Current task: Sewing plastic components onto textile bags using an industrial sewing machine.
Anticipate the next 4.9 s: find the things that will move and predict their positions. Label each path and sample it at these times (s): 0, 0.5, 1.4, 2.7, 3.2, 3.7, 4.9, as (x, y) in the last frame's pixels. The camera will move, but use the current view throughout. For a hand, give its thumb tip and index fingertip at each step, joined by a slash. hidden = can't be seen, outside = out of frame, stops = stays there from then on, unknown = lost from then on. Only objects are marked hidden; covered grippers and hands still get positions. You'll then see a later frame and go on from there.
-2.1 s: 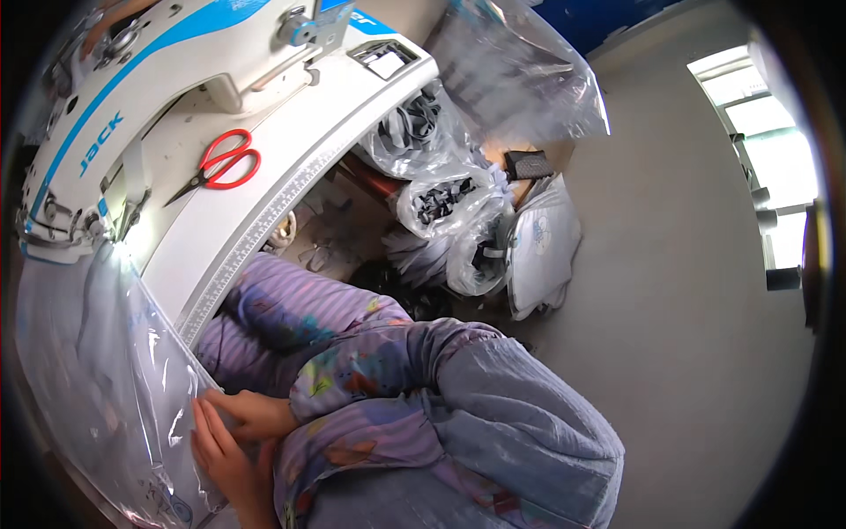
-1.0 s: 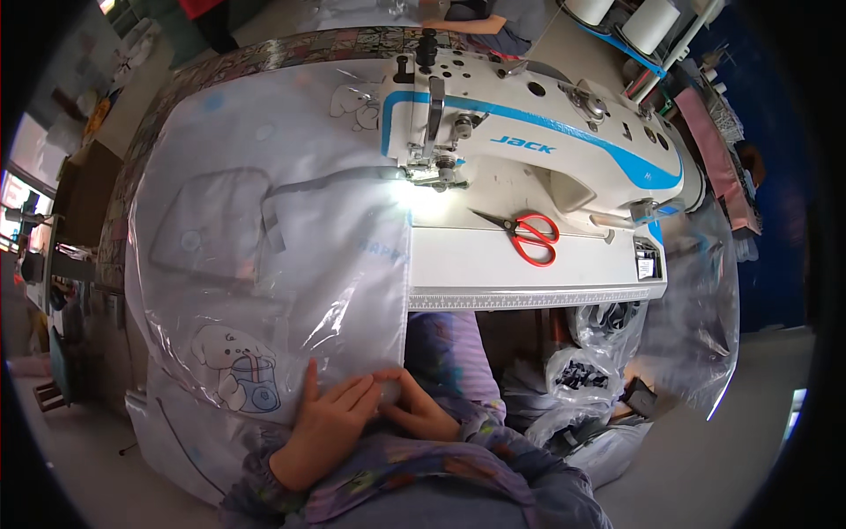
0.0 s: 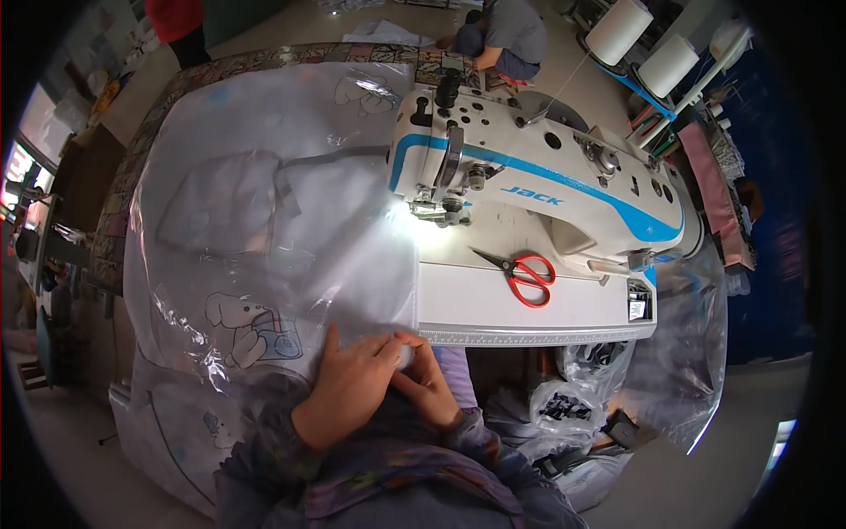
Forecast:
grey printed fabric bag with clear plastic panel: (278, 245) (275, 234) (270, 246) (272, 225) (276, 216) stops
left hand: (391, 365)/(396, 343) (407, 323)/(402, 298) (373, 340)/(384, 309) (393, 321)/(401, 282) (391, 281)/(405, 260) (251, 204)/(246, 186) (406, 274)/(413, 235)
right hand: (387, 377)/(394, 338) (382, 360)/(383, 331) (332, 399)/(318, 381) (356, 381)/(356, 336) (364, 346)/(368, 304) (349, 370)/(353, 321) (376, 353)/(378, 315)

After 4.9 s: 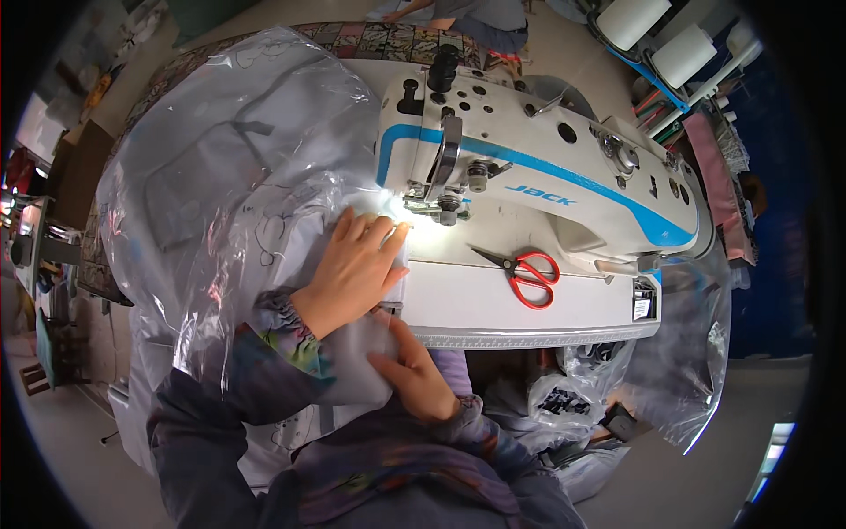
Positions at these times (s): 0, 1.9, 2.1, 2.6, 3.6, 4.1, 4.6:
grey printed fabric bag with clear plastic panel: (258, 218) (260, 235) (237, 221) (256, 244) (253, 221) stops
small grey fabric strip: hidden hidden hidden (523, 432) (497, 365) (421, 277) (399, 236)
left hand: (399, 272)/(406, 230) (228, 160)/(249, 137) (213, 165)/(224, 146) (235, 237)/(264, 203) (495, 367)/(499, 351) (333, 280)/(347, 261) (383, 291)/(384, 248)
right hand: (368, 358)/(370, 315) (451, 388)/(444, 385) (516, 421)/(507, 424) (523, 429)/(516, 434) (501, 368)/(499, 362) (436, 300)/(432, 296) (392, 235)/(401, 242)

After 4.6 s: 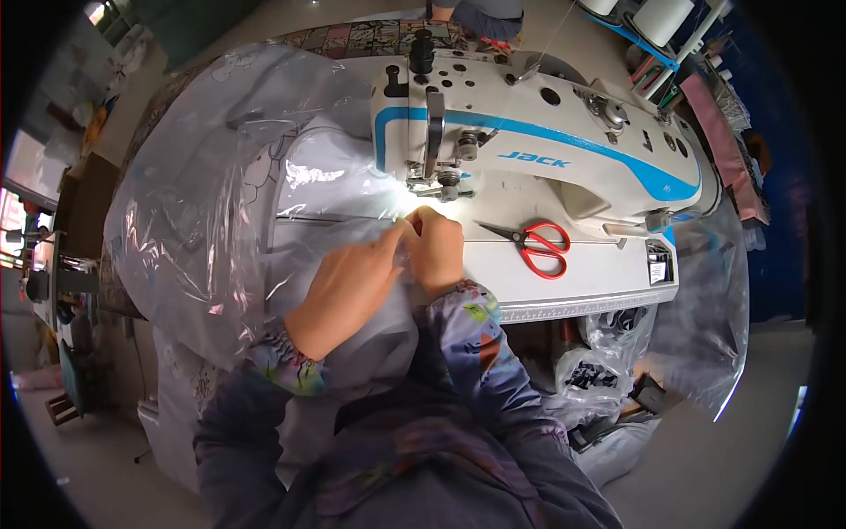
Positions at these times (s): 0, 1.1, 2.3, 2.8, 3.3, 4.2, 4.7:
grey printed fabric bag with clear plastic panel: (264, 218) (241, 211) (274, 227) (275, 224) (273, 228) (250, 222) (280, 252)
small grey fabric strip: (408, 221) hidden (413, 223) (413, 201) hidden hidden hidden
red-handled scissors: (533, 245) (533, 245) (533, 245) (534, 247) (555, 238) (580, 244) (580, 244)
left hand: (397, 275)/(394, 233) (389, 242)/(405, 235) (395, 251)/(412, 226) (394, 228)/(409, 207) (394, 230)/(407, 208) (304, 357)/(299, 342) (328, 394)/(324, 370)
right hand: (402, 221)/(411, 228) (405, 359)/(389, 324) (408, 250)/(418, 219) (427, 225)/(431, 227) (474, 204)/(479, 192) (319, 391)/(318, 360) (401, 392)/(384, 380)

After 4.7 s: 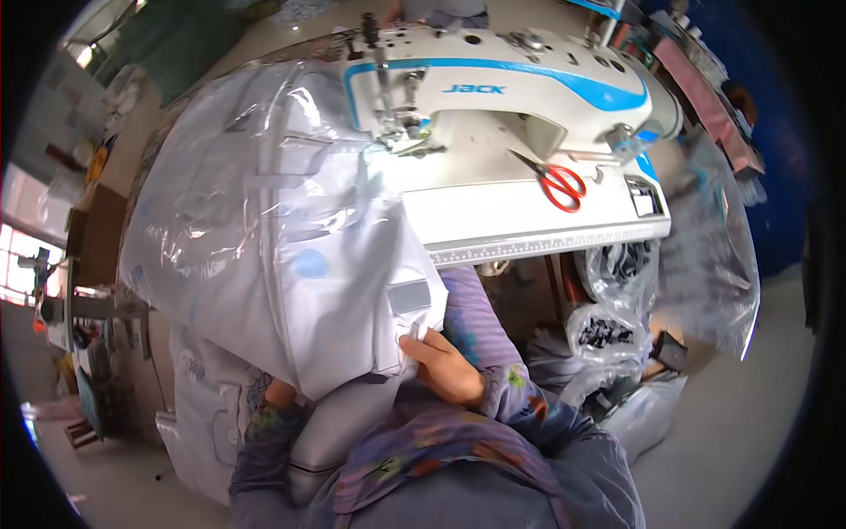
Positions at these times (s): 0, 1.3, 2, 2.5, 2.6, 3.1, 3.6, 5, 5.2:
grey printed fabric bag with clear plastic panel: (284, 238) (304, 231) (301, 224) (301, 214) (296, 215) (303, 204) (292, 193) (298, 205) (294, 201)
left hand: (338, 369)/(333, 346) (215, 320)/(211, 319) (383, 216)/(388, 208) (383, 188)/(392, 173) (362, 193)/(373, 160) (226, 165)/(228, 163) (361, 183)/(379, 163) (381, 190)/(387, 177) (375, 191)/(381, 179)
right hand: (402, 340)/(385, 332) (499, 270)/(504, 255) (445, 234)/(415, 213) (425, 202)/(402, 180) (423, 198)/(401, 176) (404, 203)/(390, 181) (406, 203)/(393, 181) (395, 206)/(396, 177) (401, 218)/(403, 189)

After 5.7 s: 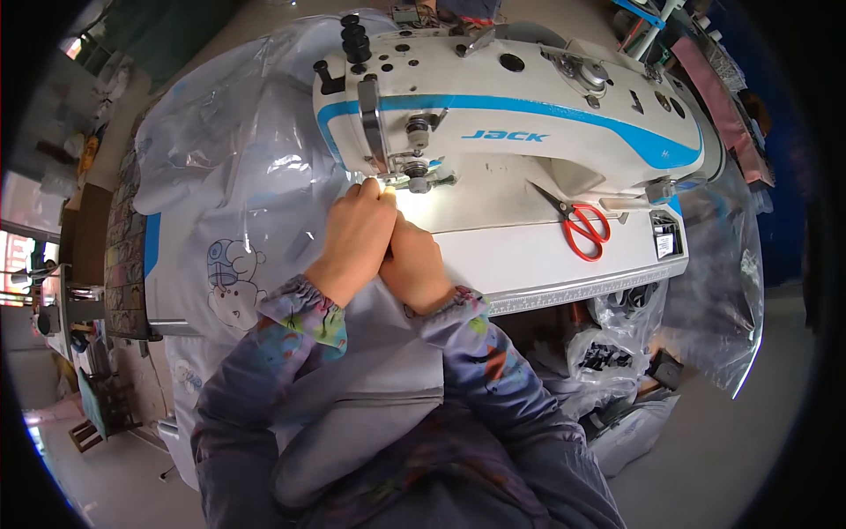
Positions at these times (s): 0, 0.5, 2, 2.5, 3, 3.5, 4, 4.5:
grey printed fabric bag with clear plastic panel: (271, 231) (241, 216) (260, 232) (265, 249) (271, 246) (269, 226) (282, 216) (309, 252)
left hand: (383, 220)/(384, 209) (330, 280)/(326, 262) (358, 265)/(346, 220) (381, 296)/(389, 261) (383, 267)/(392, 238) (389, 253)/(390, 229) (270, 326)/(269, 313) (216, 326)/(218, 323)
right hand: (378, 248)/(385, 227) (254, 163)/(267, 130) (401, 345)/(399, 343) (397, 353)/(385, 320) (414, 319)/(390, 276) (412, 276)/(401, 234) (357, 391)/(346, 376) (548, 277)/(543, 244)

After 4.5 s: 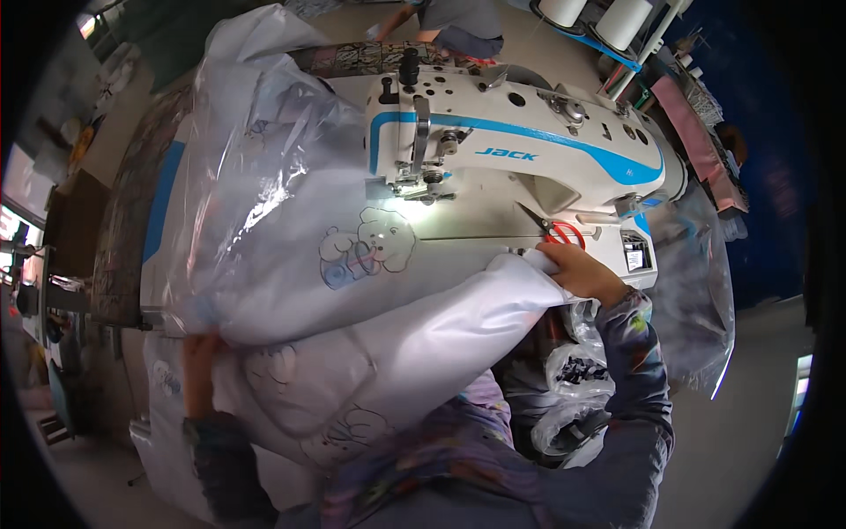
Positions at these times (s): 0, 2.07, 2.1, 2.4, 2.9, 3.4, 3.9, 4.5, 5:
grey printed fabric bag with clear plastic panel: (317, 251) (291, 243) (294, 250) (297, 261) (289, 211) (291, 230) (294, 232) (290, 229) (288, 226)
left hand: (209, 321)/(211, 320) (377, 274)/(376, 271) (374, 301)/(365, 303) (296, 319)/(312, 345) (346, 230)/(341, 226) (376, 226)/(382, 217) (384, 230)/(386, 222) (379, 233)/(383, 222) (386, 227)/(391, 217)
right hand: (531, 283)/(527, 256) (418, 233)/(397, 206) (417, 231)/(396, 206) (421, 230)/(399, 205) (401, 241)/(394, 209) (403, 238)/(399, 219) (397, 334)/(387, 268) (363, 312)/(361, 273) (377, 255)/(360, 229)

